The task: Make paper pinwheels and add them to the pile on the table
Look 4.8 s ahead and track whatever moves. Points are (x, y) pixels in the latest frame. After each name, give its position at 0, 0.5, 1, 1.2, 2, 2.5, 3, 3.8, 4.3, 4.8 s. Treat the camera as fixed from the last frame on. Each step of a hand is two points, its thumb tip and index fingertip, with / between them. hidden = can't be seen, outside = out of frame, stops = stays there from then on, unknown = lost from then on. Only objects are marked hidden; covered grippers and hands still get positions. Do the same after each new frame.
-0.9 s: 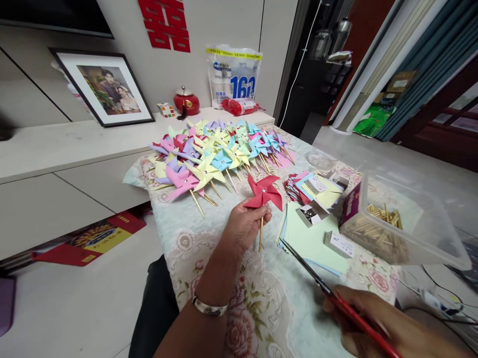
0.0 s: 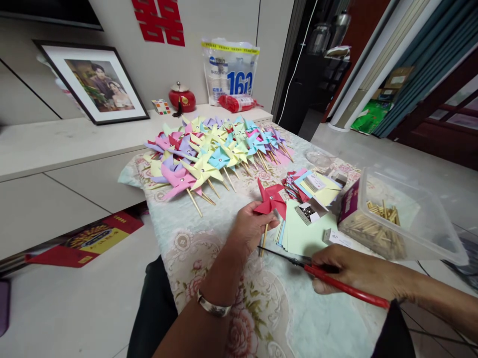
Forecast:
red paper pinwheel on a stick: (270, 200) (270, 202) (270, 201) (270, 201) (271, 202) (271, 201) (254, 187) (248, 185) stops
red-handled scissors: (310, 266) (308, 264) (308, 264) (308, 264) (309, 265) (309, 266) (324, 279) (329, 272) stops
left hand: (281, 213)/(270, 207) (282, 215)/(270, 208) (279, 216)/(270, 208) (278, 216)/(270, 209) (278, 217)/(270, 209) (280, 217)/(272, 208) (265, 201)/(253, 194) (260, 199)/(248, 191) stops
right hand: (309, 289)/(331, 289) (308, 285)/(332, 284) (325, 285)/(331, 281) (325, 283)/(330, 280) (316, 275)/(330, 281) (319, 277)/(330, 285) (322, 312)/(334, 300) (267, 252)/(266, 259) (263, 263)/(259, 263) (253, 252)/(253, 254)

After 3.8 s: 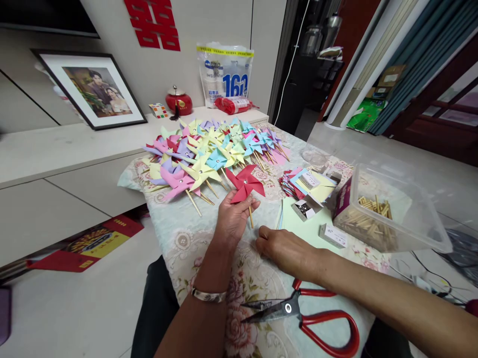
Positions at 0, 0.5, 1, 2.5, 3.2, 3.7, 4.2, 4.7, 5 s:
red paper pinwheel on a stick: (245, 184) (244, 184) (243, 183) (252, 186) (254, 185) (263, 184) (263, 187) (265, 187) (272, 193)
left hand: (256, 197)/(245, 190) (256, 196)/(245, 190) (253, 196)/(243, 189) (260, 200)/(253, 191) (263, 199)/(251, 192) (271, 196)/(261, 193) (273, 198)/(263, 195) (273, 200)/(264, 196) (274, 207)/(269, 203)
right hand: (265, 248)/(264, 254) (261, 258)/(258, 259) (252, 248)/(252, 250) unknown

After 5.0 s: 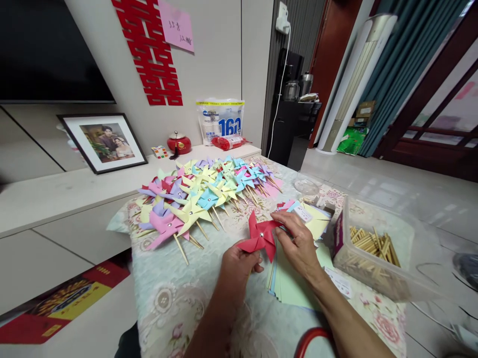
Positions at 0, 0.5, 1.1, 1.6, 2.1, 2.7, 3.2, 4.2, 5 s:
red paper pinwheel on a stick: (261, 236) (263, 241) (264, 242) (264, 242) (265, 243) (263, 243) (263, 242) (257, 232) (223, 221)
left hand: (265, 252)/(260, 246) (262, 258)/(263, 251) (262, 259)/(263, 252) (263, 259)/(264, 253) (264, 260)/(264, 254) (253, 260)/(263, 255) (258, 259)/(264, 251) (265, 250)/(259, 244) (236, 233)/(231, 227)
right hand: (279, 227)/(270, 217) (279, 232)/(264, 229) (271, 232)/(263, 232) (270, 232)/(264, 228) (270, 233)/(266, 238) (262, 238)/(265, 239) (266, 236)/(266, 230) (262, 238)/(259, 230) (245, 267)/(246, 265)

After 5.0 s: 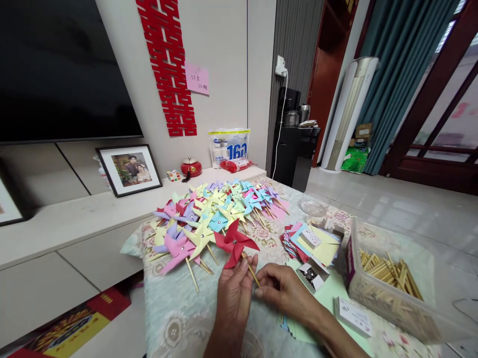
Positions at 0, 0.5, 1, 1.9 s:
red paper pinwheel on a stick: (235, 244) (247, 215) (275, 192) (273, 196)
left hand: (248, 257)/(242, 251) (255, 260)/(249, 249) (270, 270)/(263, 260) (269, 271)/(263, 262)
right hand: (257, 294)/(257, 292) (262, 249)/(264, 254) (284, 207)/(287, 203) (284, 210)/(287, 207)

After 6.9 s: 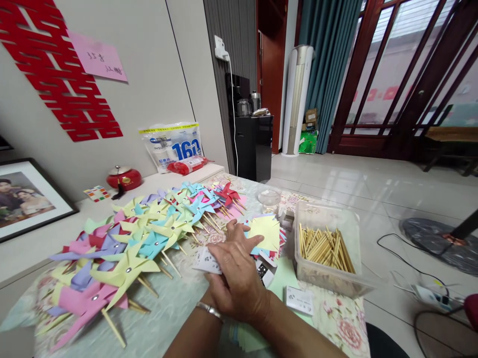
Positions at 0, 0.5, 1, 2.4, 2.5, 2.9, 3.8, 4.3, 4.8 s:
yellow paper square: hidden hidden (213, 233) (197, 293) (190, 304) outside outside stops
small white cardboard box: (207, 261) (215, 253) (223, 246) (264, 234) stops

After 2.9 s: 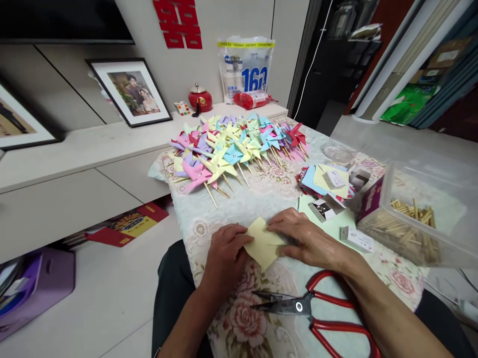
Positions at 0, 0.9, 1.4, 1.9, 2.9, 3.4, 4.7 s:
yellow paper square: (263, 244) (257, 231) (257, 229) (258, 229) (255, 228) (255, 230) (270, 228)
left hand: (243, 244)/(253, 240) (247, 234)/(246, 240) (244, 233)/(243, 224) (247, 237)/(252, 235) (255, 253)/(263, 242) (244, 263)/(254, 245) (250, 254)/(265, 238)
right hand: (277, 248)/(264, 230) (270, 237)/(272, 240) (275, 233)/(262, 214) (273, 232)/(262, 216) (272, 241)/(265, 246) (272, 249)/(271, 252) (289, 214)/(279, 195)

